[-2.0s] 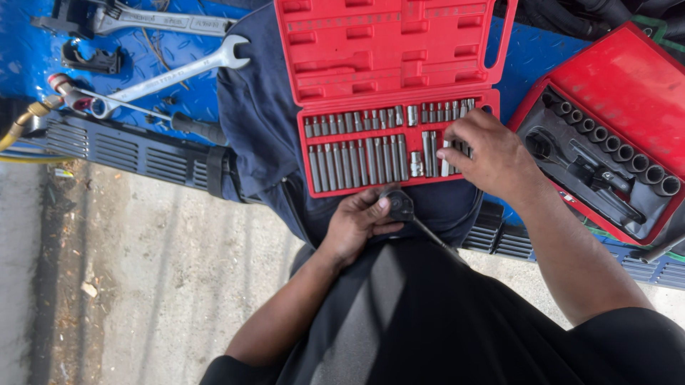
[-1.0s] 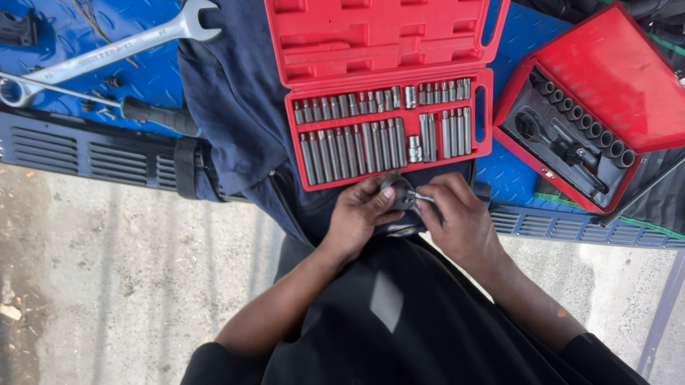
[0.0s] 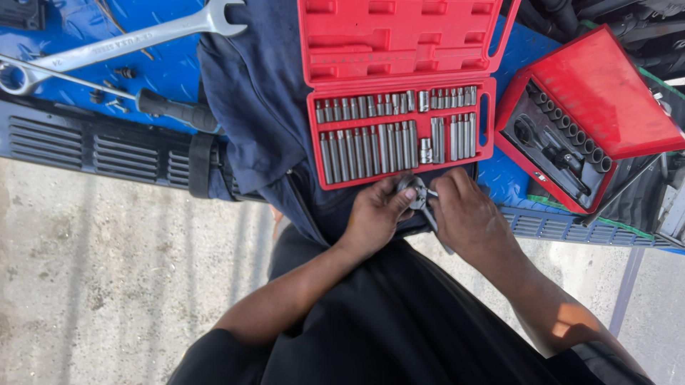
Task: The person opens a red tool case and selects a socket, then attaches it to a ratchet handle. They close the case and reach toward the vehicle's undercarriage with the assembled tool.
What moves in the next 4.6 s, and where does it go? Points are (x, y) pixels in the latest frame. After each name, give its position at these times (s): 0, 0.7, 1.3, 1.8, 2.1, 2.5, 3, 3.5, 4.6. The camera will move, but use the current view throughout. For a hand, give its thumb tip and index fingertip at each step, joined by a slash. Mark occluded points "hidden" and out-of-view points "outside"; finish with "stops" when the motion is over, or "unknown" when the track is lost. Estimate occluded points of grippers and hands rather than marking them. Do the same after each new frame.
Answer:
dark metal ratchet handle: (418, 200) (417, 200) (415, 200) (414, 197) (414, 197) (414, 196) (417, 195) (421, 192) (531, 197)
long steel driver bit: (431, 192) (454, 154) (441, 136) stops
left hand: (411, 191)/(415, 177) (403, 190)/(407, 175) (400, 191)/(402, 175) (403, 189)/(404, 172) (403, 189)/(406, 174) (403, 188)/(406, 175) (401, 187)/(404, 175) (415, 190)/(414, 175) (559, 220)/(557, 180)
right hand: (432, 200)/(437, 188) (454, 158)/(459, 147) (445, 165)/(447, 144) (452, 157)/(456, 133) (443, 153)/(453, 140) (442, 151)/(453, 138) (438, 200)/(441, 187) (437, 196)/(444, 184) (526, 197)/(531, 192)

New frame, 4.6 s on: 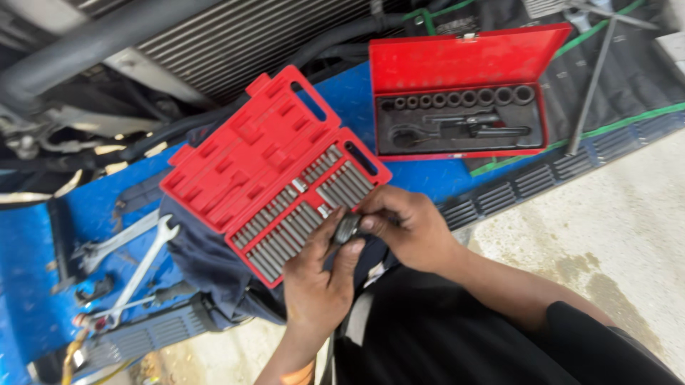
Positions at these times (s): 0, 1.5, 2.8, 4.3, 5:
dark metal ratchet handle: (346, 230) (321, 210) (329, 202) (331, 189) (332, 193)
left hand: (356, 242)/(338, 213) (334, 221)/(310, 196) (337, 211)/(315, 186) (336, 198)/(318, 171) (338, 206)/(323, 174)
right hand: (365, 222)/(367, 215) (339, 208)/(342, 196) (351, 197)/(350, 185) (349, 185)/(348, 172) (346, 187)/(349, 189)

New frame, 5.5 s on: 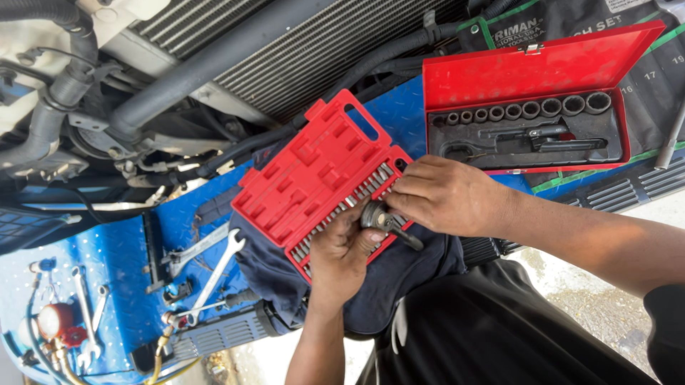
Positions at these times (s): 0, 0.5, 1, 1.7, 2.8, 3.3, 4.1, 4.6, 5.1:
dark metal ratchet handle: (383, 220) (382, 213) (383, 206) (399, 204) (417, 203) (438, 237) (432, 244) (427, 227) (431, 228)
left hand: (382, 231)/(374, 201) (381, 224)/(371, 198) (389, 216)/(377, 193) (394, 209)/(384, 188) (424, 223)/(405, 209) (438, 266)/(401, 195) (412, 243)/(447, 225) (410, 224)/(440, 202) (413, 225)/(440, 202)
right hand: (406, 214)/(395, 199) (393, 218)/(394, 204) (401, 216)/(411, 210) (406, 212)/(400, 181) (427, 217)/(434, 212) (447, 256)/(455, 246) (446, 264)/(452, 250) (443, 236)/(438, 240) (447, 238)/(453, 227)

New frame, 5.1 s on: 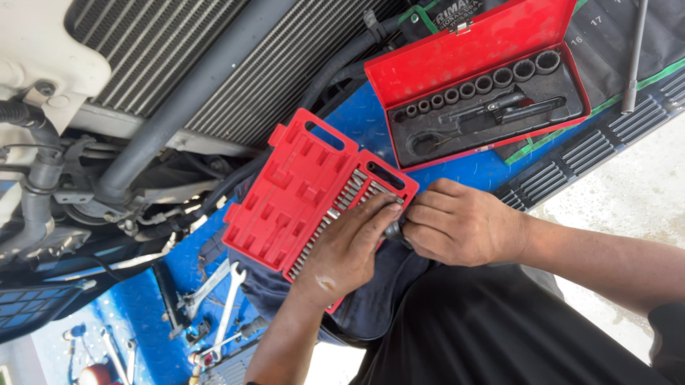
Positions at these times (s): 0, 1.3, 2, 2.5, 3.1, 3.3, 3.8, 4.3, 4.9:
dark metal ratchet handle: (393, 231) (410, 218) (408, 231) (364, 244) (378, 235) (383, 231) (402, 237) (371, 230) (372, 234)
left hand: (378, 230)/(394, 204) (385, 225)/(397, 204) (382, 246)/(388, 231) (355, 254)/(349, 225) (366, 239)/(374, 212) (370, 235)/(380, 208) (384, 244)/(399, 215) (377, 253)/(352, 216) (359, 234)/(362, 221)
right hand: (411, 236)/(411, 226) (424, 223)/(423, 212) (422, 229)/(429, 214) (390, 239)/(383, 229) (393, 234)/(390, 226) (400, 235)/(400, 226) (420, 236)/(418, 240) (390, 246)/(373, 204) (386, 240)/(352, 213)

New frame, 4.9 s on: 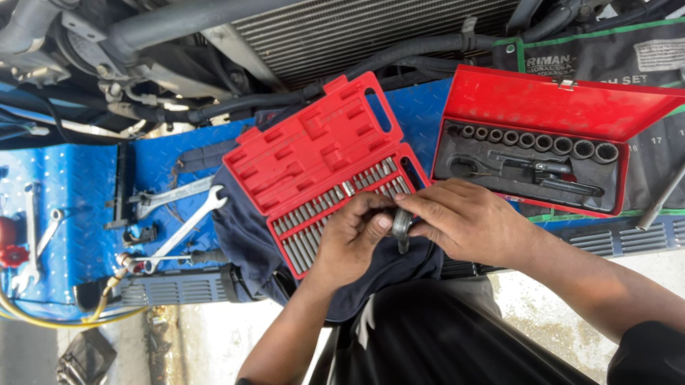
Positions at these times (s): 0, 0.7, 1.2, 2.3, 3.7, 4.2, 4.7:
dark metal ratchet handle: (401, 226) (408, 224) (413, 227) (404, 219) (382, 252) (412, 243) (390, 242)
left hand: (387, 219)/(391, 209) (392, 217)/(398, 208) (398, 218)/(398, 210) (398, 239)/(396, 229) (378, 280)/(366, 257) (401, 278)/(388, 249) (383, 273)/(374, 250)
right hand: (413, 238)/(400, 197) (417, 235)/(420, 231) (403, 250)/(411, 201) (406, 229)/(405, 215) (395, 258)/(397, 256) (428, 247)/(434, 244) (403, 244)/(405, 243)

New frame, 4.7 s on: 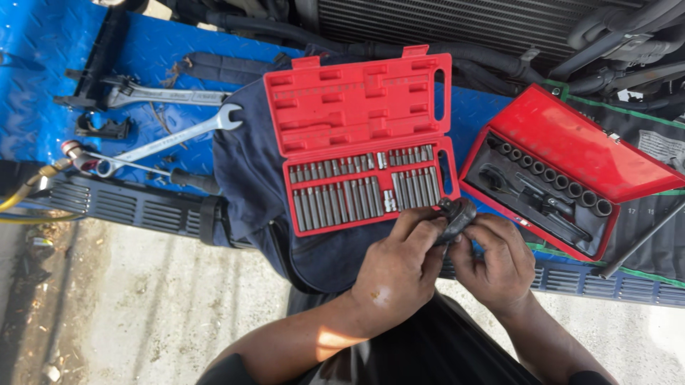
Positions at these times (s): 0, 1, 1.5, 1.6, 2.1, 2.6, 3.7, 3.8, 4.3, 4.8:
dark metal ratchet handle: (455, 221) (463, 222) (466, 219) (468, 217) (474, 217) (462, 211) (474, 213) (465, 210) stops
left hand: (440, 250)/(442, 224) (447, 251)/(451, 218) (450, 246)/(453, 216) (450, 246)/(457, 215) (450, 239)/(462, 206) (452, 236)/(452, 202) (457, 238)/(464, 203) (457, 235)/(457, 200) (456, 236)/(454, 203) (453, 242)/(457, 204)
right hand: (458, 228)/(470, 227) (461, 235)/(492, 244) (468, 239)/(510, 237) (469, 238)/(514, 232) (480, 239)/(491, 212) (466, 219)/(499, 216) (480, 227)/(478, 203) (479, 227)/(508, 196) (467, 221)/(503, 214) (466, 226)/(512, 216)

